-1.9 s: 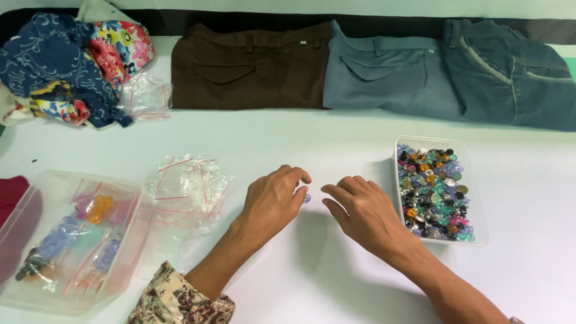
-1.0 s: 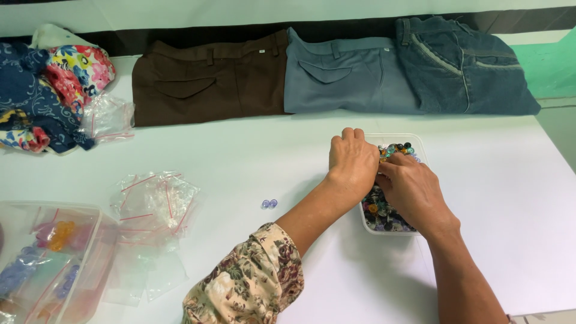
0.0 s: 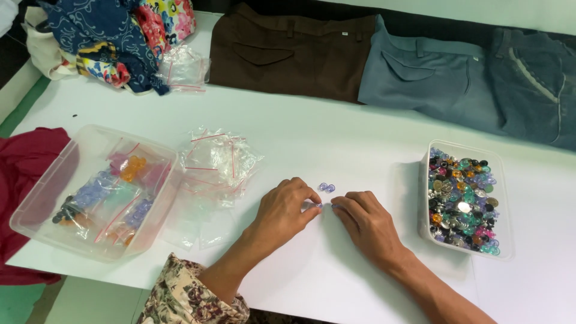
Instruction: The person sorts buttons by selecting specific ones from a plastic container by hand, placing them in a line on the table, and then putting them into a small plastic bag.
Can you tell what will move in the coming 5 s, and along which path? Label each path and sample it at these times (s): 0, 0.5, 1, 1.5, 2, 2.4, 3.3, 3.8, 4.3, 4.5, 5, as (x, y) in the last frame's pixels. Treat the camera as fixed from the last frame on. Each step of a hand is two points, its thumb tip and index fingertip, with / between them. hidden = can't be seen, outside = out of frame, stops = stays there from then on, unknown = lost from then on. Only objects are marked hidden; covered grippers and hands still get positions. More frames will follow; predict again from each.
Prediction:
translucent purple button: (320, 205) (322, 201) (319, 197) stops
translucent purple button: (331, 204) (327, 202) (326, 196) (325, 191) stops
translucent purple button: hidden hidden hidden hidden hidden hidden (366, 178) (312, 214) (317, 213) stops
translucent purple button: hidden hidden hidden hidden hidden (448, 155) (414, 180) (329, 213) stops
left hand: (318, 208)/(318, 203) (316, 200)/(317, 192) (396, 168)/(399, 161) (427, 152)/(428, 144) (427, 153)/(428, 148) (423, 153)/(422, 152) (366, 183)/(363, 174) (312, 218)/(308, 210) (313, 217)/(311, 206) (316, 205)/(313, 199) (436, 167)/(437, 165)
right hand: (337, 209)/(334, 201) (335, 206)/(330, 199) (421, 172)/(413, 164) (452, 150)/(452, 153) (452, 155)/(450, 150) (458, 159)/(454, 152) (422, 187)/(419, 179) (336, 216)/(331, 207) (334, 214)/(329, 205) (344, 209)/(336, 203) (490, 155)/(485, 149)

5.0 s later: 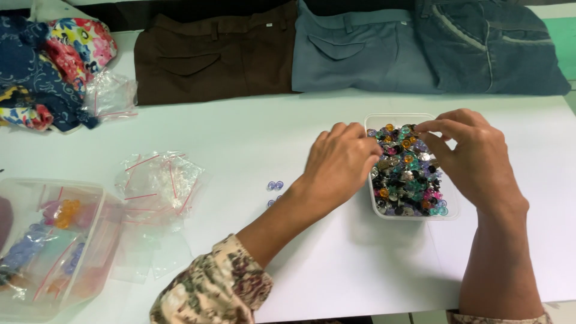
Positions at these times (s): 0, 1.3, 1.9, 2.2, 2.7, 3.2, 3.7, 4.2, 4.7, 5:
translucent purple button: hidden (290, 211) (270, 255) hidden hidden hidden hidden (276, 263) stops
translucent purple button: hidden (328, 200) (285, 249) hidden hidden hidden hidden (296, 253) stops
translucent purple button: hidden hidden hidden hidden hidden hidden hidden (268, 250) (258, 285) hidden
translucent purple button: hidden hidden hidden hidden hidden hidden (415, 139) (331, 244) (328, 260) (327, 268)
left hand: (376, 157)/(378, 154) (296, 218)/(289, 209) (278, 262)/(271, 247) (285, 245)/(281, 233) (400, 154)/(399, 152) (404, 139)/(405, 138) (404, 147)/(408, 140) (271, 255)/(267, 242) (268, 289)/(262, 272) (203, 295)/(198, 279)
right hand: (424, 136)/(418, 130) (325, 206)/(323, 193) (283, 254)/(276, 243) (299, 238)/(293, 228) (435, 145)/(434, 138) (429, 153)/(425, 144) (430, 142)/(429, 130) (313, 256)/(311, 244) (294, 285)/(288, 264) (248, 294)/(242, 274)

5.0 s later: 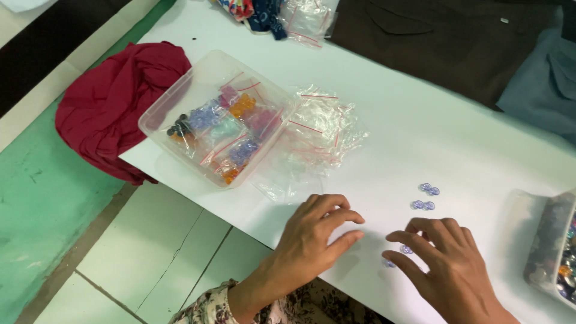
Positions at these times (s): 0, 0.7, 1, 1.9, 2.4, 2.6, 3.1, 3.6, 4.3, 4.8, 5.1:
translucent purple button: (425, 187) (425, 187) (425, 187) (425, 187) (425, 187) (425, 187) (425, 187) (439, 187) (475, 193) hidden hidden
translucent purple button: (434, 191) (434, 191) (434, 191) (434, 191) (434, 191) (434, 191) (434, 191) (446, 187) (483, 196) hidden hidden
translucent purple button: (418, 205) (418, 205) (418, 205) (418, 205) (418, 205) (418, 205) (418, 205) (418, 205) (418, 205) (418, 205) (433, 203)
small clear zip bag: (304, 182) (321, 190) (369, 206) (450, 196) (456, 202) (454, 197) (441, 191) (433, 175) (445, 187) (442, 171) (437, 167)
left hand: (359, 235)/(359, 219) (310, 206)/(319, 221) (382, 195)/(393, 196) (462, 188)/(457, 190) (481, 209)/(466, 195) (462, 229)/(494, 183) (462, 218)/(483, 178) (446, 200)/(461, 160) (467, 218)/(483, 175) (463, 200)/(478, 156) (458, 193)/(473, 149)
right hand: (386, 258)/(390, 237) (336, 211)/(338, 207) (374, 238)/(377, 230) (468, 207)/(478, 200) (472, 218)/(471, 209) (472, 219)/(471, 210) (486, 214)/(483, 203) (452, 193)/(452, 185) (482, 197)/(488, 184) (472, 201)/(469, 193) (442, 208)/(439, 197)

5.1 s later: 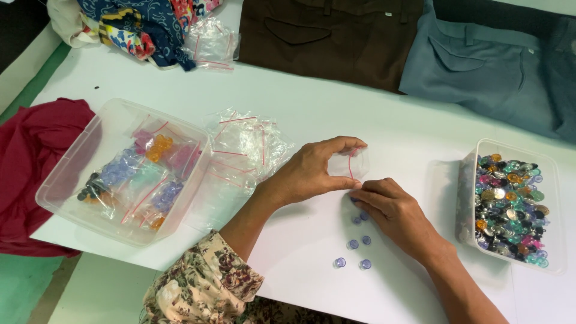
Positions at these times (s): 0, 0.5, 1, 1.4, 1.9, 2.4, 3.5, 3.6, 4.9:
translucent purple button: (354, 198) (365, 189) hidden hidden hidden hidden hidden hidden hidden
translucent purple button: (360, 198) (370, 190) hidden hidden hidden hidden hidden hidden hidden
translucent purple button: (356, 220) (356, 220) (356, 220) (356, 220) (359, 216) (373, 190) hidden hidden hidden
translucent purple button: (364, 216) (364, 216) (364, 216) (364, 216) (364, 216) (381, 189) hidden hidden hidden
translucent purple button: (353, 244) (353, 244) (353, 244) (353, 244) (353, 244) (353, 244) (360, 230) (378, 217) hidden
translucent purple button: (366, 239) (366, 239) (366, 239) (366, 239) (366, 239) (366, 239) (368, 230) (385, 216) hidden
small clear zip bag: (347, 165) (349, 170) (358, 182) (354, 173) (353, 176) (359, 187) (349, 173) (353, 177) (350, 171)
left hand: (358, 189)/(362, 145) (359, 195)/(363, 151) (368, 209)/(375, 168) (364, 199)/(369, 156) (364, 202)/(369, 159) (369, 212)/(379, 175) (361, 198)/(369, 158) (365, 204)/(374, 166) (361, 197)/(371, 159)
right hand: (358, 203)/(353, 193) (370, 195)/(365, 184) (383, 192)/(381, 177) (367, 224)/(360, 211) (366, 222)/(362, 215) (381, 197)/(380, 182) (364, 237)/(356, 231) (380, 228)/(373, 215) (358, 246)/(346, 241)

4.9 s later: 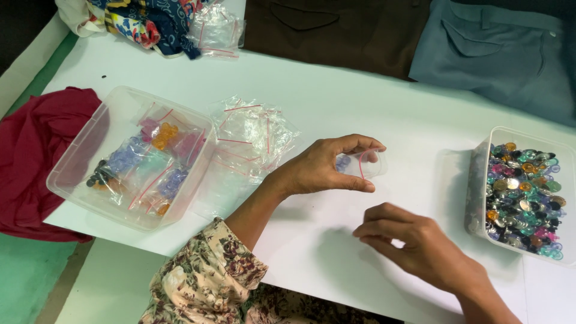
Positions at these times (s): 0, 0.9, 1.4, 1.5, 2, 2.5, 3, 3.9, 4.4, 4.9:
small clear zip bag: (360, 164) (376, 170) (391, 175) (395, 174) (392, 178) (396, 171) (399, 167) (401, 176) (396, 179) (394, 177)
left hand: (372, 190)/(382, 151) (385, 182)/(397, 160) (383, 186)/(385, 170) (382, 192)/(385, 178) (386, 187)/(381, 183) (388, 188)/(381, 182) (391, 186)/(386, 180) (390, 190)/(384, 187) (391, 183)/(388, 176) (389, 180)/(388, 174)
right hand: (367, 241)/(355, 236) (377, 194)/(382, 158) (389, 183)/(396, 181) (389, 182)/(394, 180) (384, 184)/(387, 180) (395, 182)/(396, 190) (395, 179)/(394, 184) (413, 174)/(413, 171) (400, 181)/(401, 179) (390, 186)/(396, 177)

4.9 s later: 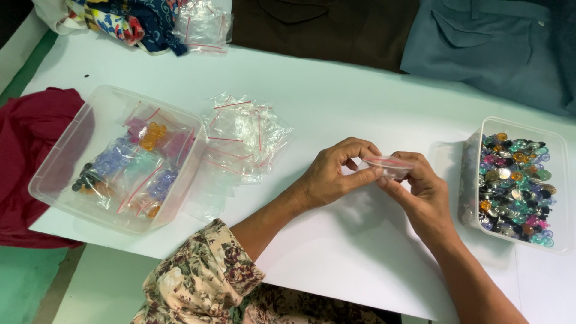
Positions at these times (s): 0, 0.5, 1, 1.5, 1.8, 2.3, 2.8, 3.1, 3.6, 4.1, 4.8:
small clear zip bag: (383, 170) (383, 168) (384, 173) (387, 176) (389, 178) (377, 177) (248, 205) outside (58, 216) (113, 203) (113, 203)
left hand: (378, 173)/(377, 167) (374, 172)/(369, 168) (377, 174)/(372, 170) (378, 170)/(374, 167) (377, 174)/(374, 173) (379, 171)/(373, 169) (285, 176)/(282, 177) (90, 138)/(99, 136) (129, 204)/(130, 207) (164, 189)/(153, 202) (438, 215)/(424, 217)
right hand: (379, 179)/(385, 169) (376, 179)/(377, 180) (389, 177)/(389, 179) (386, 180)/(385, 172) (399, 178)/(397, 174) (395, 176)/(396, 175) (327, 168)/(327, 167) (147, 119)/(145, 120) (152, 190)/(150, 197) (190, 165)/(172, 172) (507, 222)/(490, 208)

